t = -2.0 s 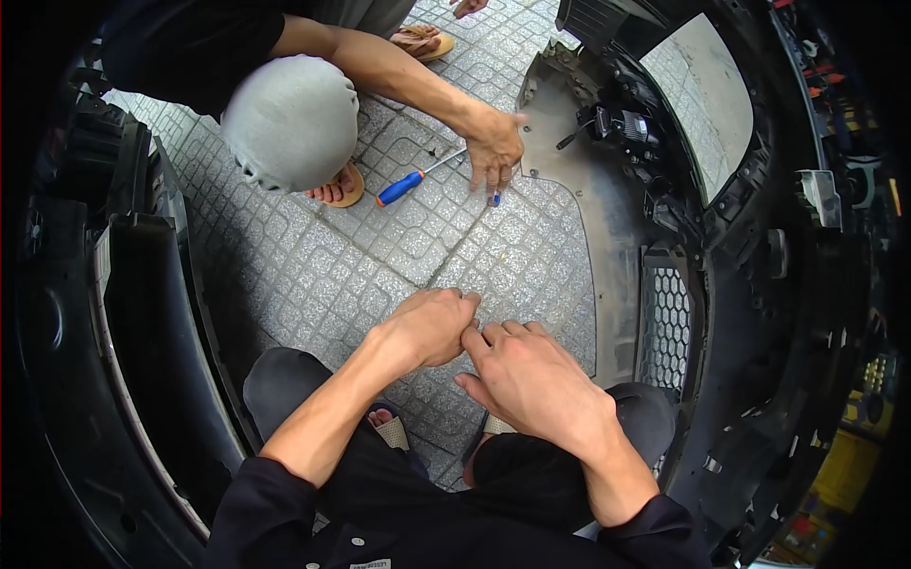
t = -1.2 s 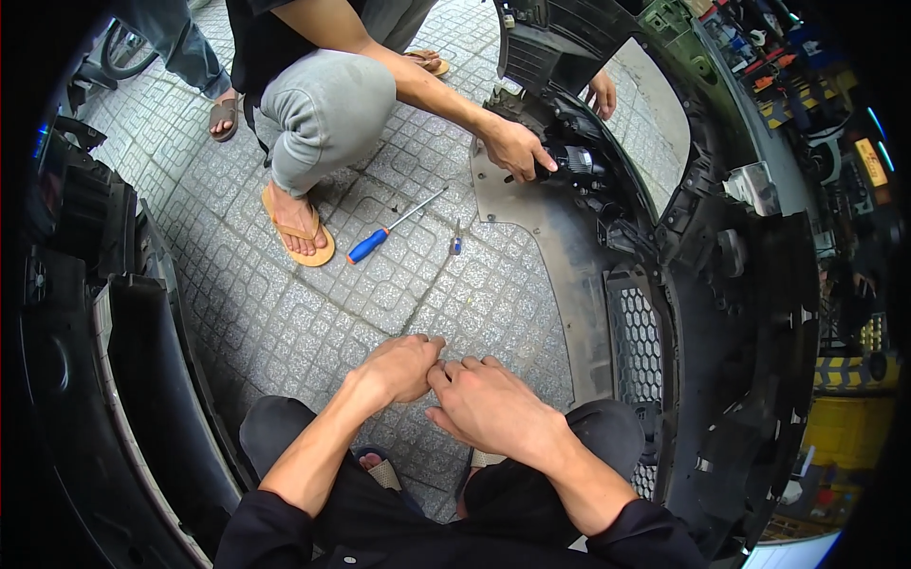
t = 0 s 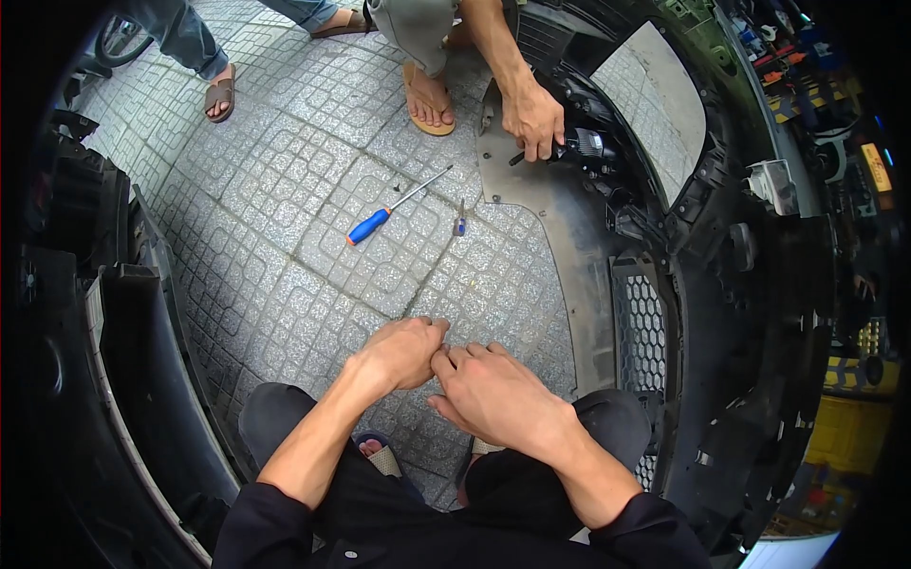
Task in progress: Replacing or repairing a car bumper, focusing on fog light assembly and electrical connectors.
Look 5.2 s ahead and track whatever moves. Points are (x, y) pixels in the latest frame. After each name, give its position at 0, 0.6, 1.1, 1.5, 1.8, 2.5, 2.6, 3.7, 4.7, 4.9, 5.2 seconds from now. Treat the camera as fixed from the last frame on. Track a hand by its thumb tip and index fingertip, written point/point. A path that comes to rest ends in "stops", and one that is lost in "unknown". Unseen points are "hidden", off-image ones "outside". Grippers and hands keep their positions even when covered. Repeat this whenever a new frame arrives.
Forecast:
left hand: (429, 358)/(437, 328) (434, 355)/(438, 327) (436, 351)/(435, 335) (438, 352)/(436, 336) (438, 352)/(435, 337) (434, 359)/(438, 331) (436, 355)/(436, 335) (442, 356)/(444, 334) (472, 351)/(485, 341) (466, 357)/(475, 344) (456, 369)/(458, 355)

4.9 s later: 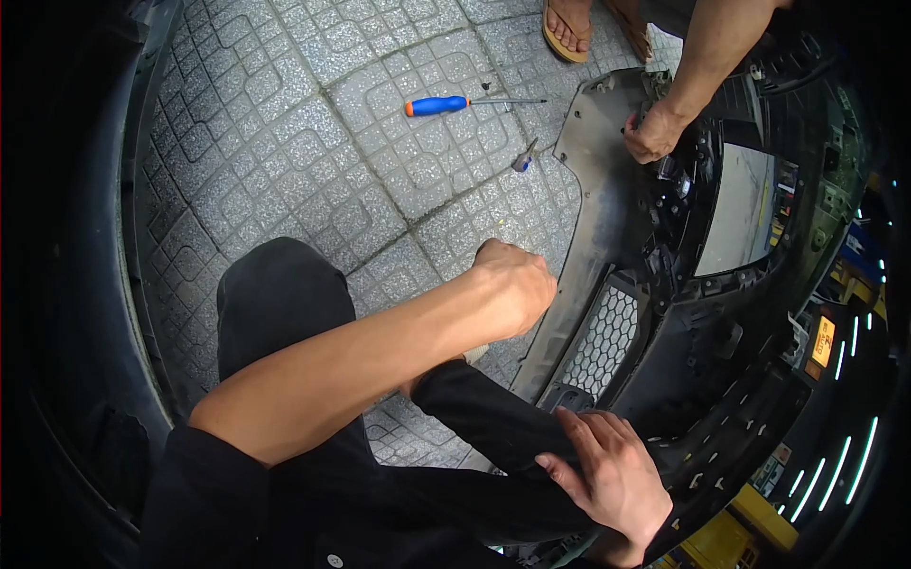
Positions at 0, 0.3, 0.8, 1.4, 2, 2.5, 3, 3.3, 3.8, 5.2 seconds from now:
left hand: (509, 316)/(517, 303) (493, 324)/(495, 307) (481, 330)/(486, 315) (498, 328)/(507, 310) (500, 318)/(505, 299) (497, 329)/(509, 311) (497, 321)/(506, 302) (499, 320)/(509, 303) (500, 319)/(508, 304) (484, 258)/(474, 243)
right hand: (540, 461)/(563, 412) (551, 442)/(573, 393) (564, 430)/(585, 381) unknown

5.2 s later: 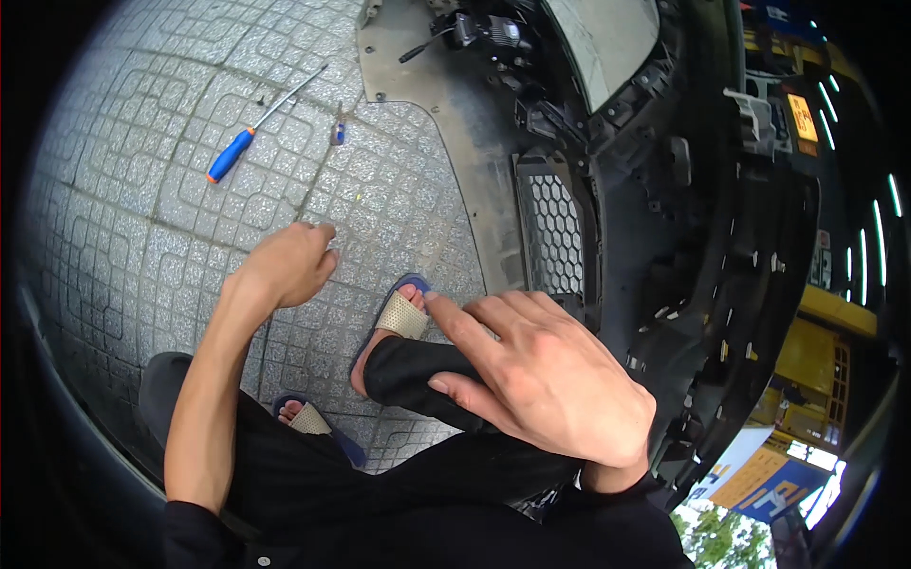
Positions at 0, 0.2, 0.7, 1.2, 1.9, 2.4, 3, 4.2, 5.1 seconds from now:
long screwdriver with blue and orange handle: (256, 128) (256, 128) (256, 128) (256, 128) (261, 124) (391, 240) (456, 284) (453, 406) (456, 407)
left hand: (332, 255)/(324, 244) (324, 244)/(322, 229) (283, 246)/(278, 237) (288, 259)/(282, 246) (230, 158)/(219, 147) (372, 277)/(379, 275) (370, 279)/(368, 278) (371, 264)/(371, 271) (369, 260)/(366, 266)
right hand: (447, 387)/(444, 308) (428, 369)/(440, 335) (300, 223)/(310, 199) (416, 293)/(412, 263) (418, 392)/(419, 329) (458, 299)/(476, 266) (432, 298)/(433, 294) (411, 401)/(416, 404) (404, 396)/(400, 398)

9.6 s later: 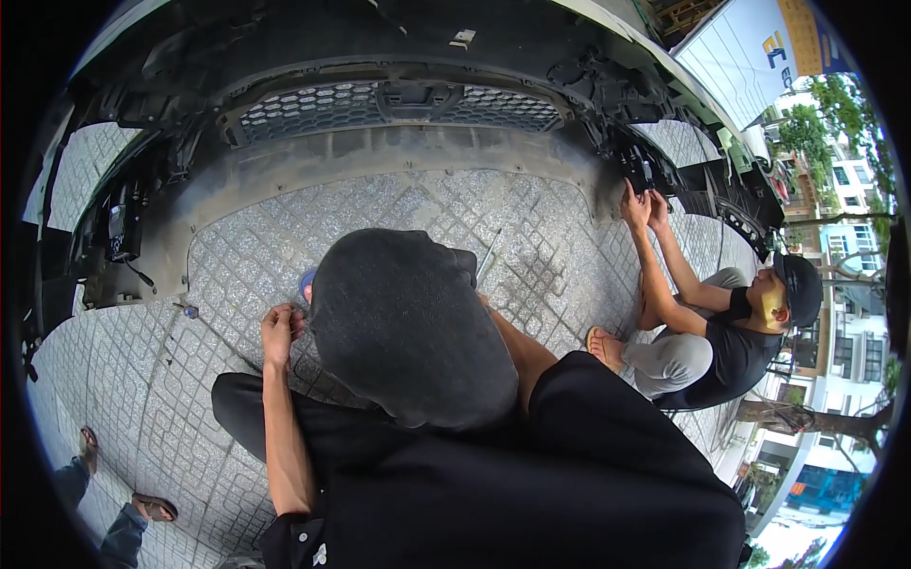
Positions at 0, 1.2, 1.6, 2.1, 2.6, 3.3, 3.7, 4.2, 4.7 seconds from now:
long screwdriver with blue and orange handle: (485, 259) (490, 253) hidden hidden hidden (496, 224) stops
left hand: (281, 307)/(290, 305) (281, 308)/(290, 306) (292, 307)/(299, 306) (306, 300)/(310, 300) (298, 301)/(305, 299) (288, 306)/(295, 305) (285, 309)/(292, 308) stops
right hand: (443, 310)/(450, 311) (445, 311)/(449, 310) (459, 309)/(464, 307) (564, 226)/(568, 223) (564, 255)/(572, 249) (471, 294)/(485, 290) (457, 298)/(472, 294) stops

